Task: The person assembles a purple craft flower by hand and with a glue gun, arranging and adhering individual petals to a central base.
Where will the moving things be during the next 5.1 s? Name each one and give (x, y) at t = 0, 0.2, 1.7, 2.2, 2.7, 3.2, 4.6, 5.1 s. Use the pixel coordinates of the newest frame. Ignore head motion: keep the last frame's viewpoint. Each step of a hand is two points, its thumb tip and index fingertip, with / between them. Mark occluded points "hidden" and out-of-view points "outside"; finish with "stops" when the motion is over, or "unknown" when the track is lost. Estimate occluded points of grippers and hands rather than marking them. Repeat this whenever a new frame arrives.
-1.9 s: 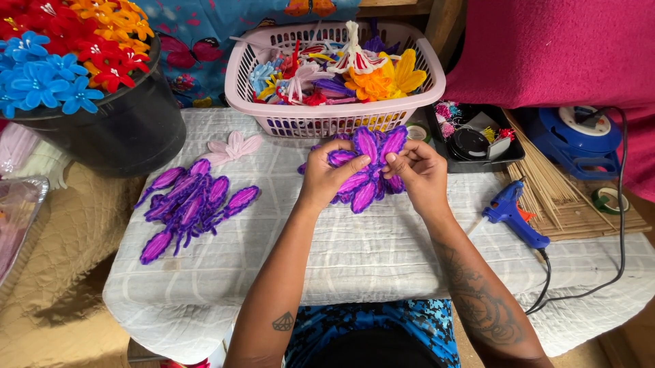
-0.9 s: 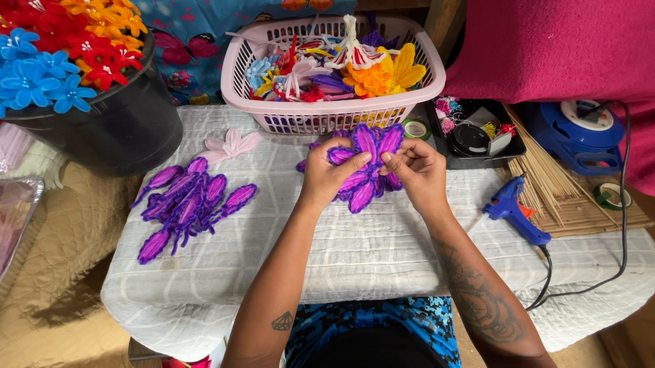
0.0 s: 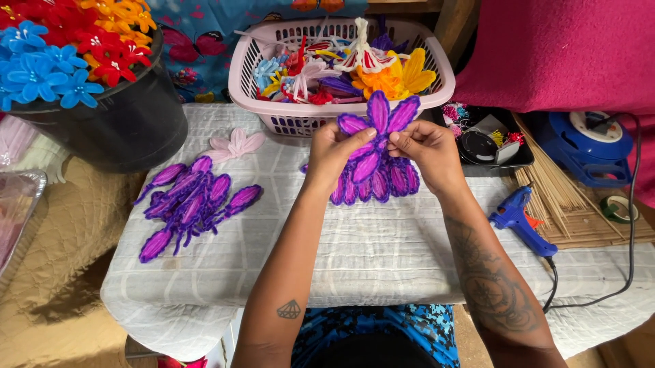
purple pipe-cleaner flower: (379, 135) (375, 141) (379, 149) (380, 149) stops
left hand: (380, 130)/(370, 129) (375, 133)/(367, 136) (380, 150)/(370, 150) (381, 150)/(370, 150) (383, 150)/(372, 150) (383, 150)/(372, 150) (388, 152)/(376, 149) (391, 154)/(383, 149)
right hand: (391, 134)/(394, 136) (388, 139)/(392, 138) (385, 151)/(392, 156) (387, 151)/(393, 155) (387, 151)/(394, 153) (387, 151)/(393, 155) (389, 151)/(395, 156) (394, 145)/(396, 149)

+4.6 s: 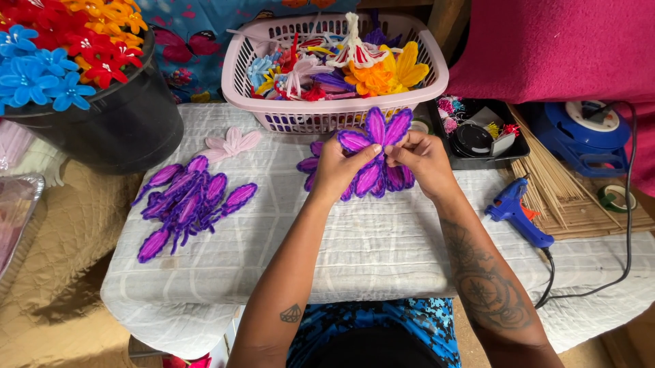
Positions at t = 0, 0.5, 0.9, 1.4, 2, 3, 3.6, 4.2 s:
purple pipe-cleaner flower: (377, 147) (378, 143) (377, 143) (378, 144) (377, 145) (377, 152) (384, 159) (387, 160)
left hand: (383, 149)/(371, 146) (385, 151)/(378, 145) (384, 152)/(377, 147) (382, 152)/(376, 150) (382, 152)/(376, 152) (395, 156)/(371, 165) (399, 164)/(373, 170) (398, 166)/(371, 174)

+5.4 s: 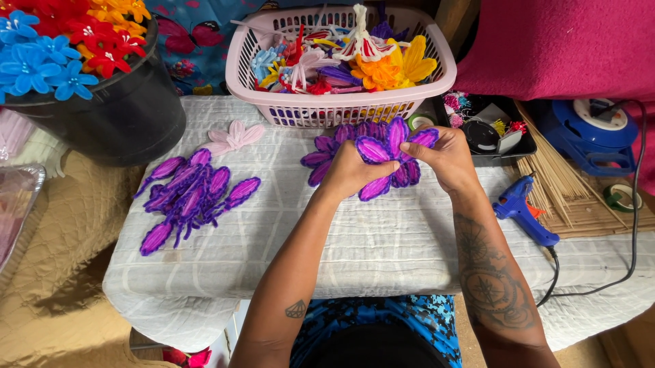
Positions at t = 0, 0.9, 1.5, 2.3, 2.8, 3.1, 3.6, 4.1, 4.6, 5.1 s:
purple pipe-cleaner flower: (395, 155) (400, 168) (376, 136) (379, 138) (379, 138) (381, 136) (383, 140) (381, 144) stops
left hand: (405, 163)/(378, 168) (402, 177)/(382, 179) (388, 140)/(375, 149) (387, 142)/(370, 157) (380, 142)/(376, 146) (382, 142)/(380, 142) (389, 145)/(385, 148) (386, 145)/(379, 150) (389, 145)/(381, 150) (396, 150)/(384, 154)
right hand: (398, 146)/(409, 150) (440, 115)/(439, 119) (428, 120)/(432, 112) (450, 107)/(444, 141) (522, 100)/(501, 125) (520, 99)/(518, 96) (394, 142)/(395, 141) (389, 148)/(393, 150) stops

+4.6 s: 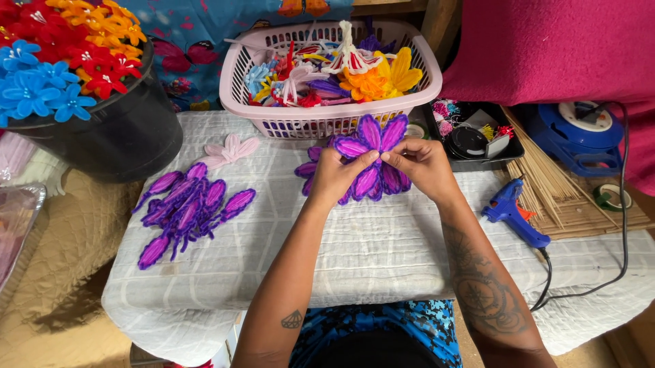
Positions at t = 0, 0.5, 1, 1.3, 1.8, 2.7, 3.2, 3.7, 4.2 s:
purple pipe-cleaner flower: (377, 152) (376, 154) (374, 159) (374, 161) (372, 163) (381, 167) (377, 165) (379, 157) (381, 157)
left hand: (380, 153)/(373, 158) (387, 158)/(375, 162) (390, 162)/(375, 163) (392, 166)/(377, 161) (394, 166)/(374, 166) (396, 174)/(378, 170) (394, 172)/(376, 169) (384, 165)/(378, 156) (386, 166)/(381, 156)

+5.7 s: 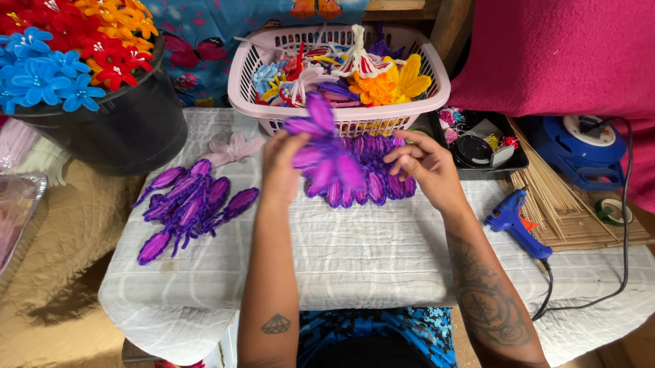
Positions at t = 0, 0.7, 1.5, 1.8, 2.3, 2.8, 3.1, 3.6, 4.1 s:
purple pipe-cleaner flower: (323, 146) (311, 170) (318, 170) (318, 169) (327, 169) (326, 168) (316, 169) stops
purple pipe-cleaner petal: (242, 200) (242, 200) (242, 200) (242, 200) (242, 200) (242, 200) (261, 201) (293, 201) (371, 148)
left hand: (310, 134)/(309, 128) (300, 153)/(300, 151) (319, 155)/(308, 148) (307, 158)/(308, 146) (346, 173)/(324, 135) (348, 176)/(314, 134) (280, 192)/(265, 166) (296, 217)/(300, 184) (374, 150)/(377, 136)
right hand: (399, 157)/(396, 132) (420, 140)/(421, 133) (416, 167)/(414, 158) (413, 167)/(410, 157) (388, 166)/(403, 124) (367, 175)/(387, 126) (381, 161)/(398, 121) (388, 157)/(392, 134) (377, 166)/(381, 139)

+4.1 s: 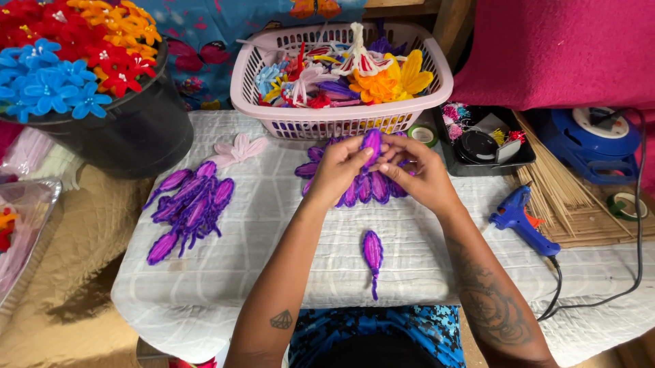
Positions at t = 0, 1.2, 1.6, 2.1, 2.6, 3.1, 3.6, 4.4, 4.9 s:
purple pipe-cleaner petal: (370, 146) (404, 139) (378, 143) (367, 137) (369, 142) (376, 150) stops
blue hot glue gun: (519, 217) (519, 217) (519, 217) (519, 217) (517, 212) (517, 215) (548, 202) (468, 132) (452, 148)
left hand: (375, 148)/(378, 133) (401, 166)/(392, 151) (379, 143)/(377, 141) (367, 138)/(362, 126) (372, 145)/(368, 122) (376, 150)/(374, 135) (377, 149)/(375, 137) (380, 149)/(376, 141) (385, 155)/(381, 145)
right hand: (379, 165)/(382, 137) (410, 135)/(407, 137) (382, 165)/(382, 142) (415, 147)/(413, 136) (516, 226)/(532, 203) (517, 236)/(541, 211) (534, 228)/(565, 214) (476, 136)/(441, 150) (450, 149)/(430, 168)

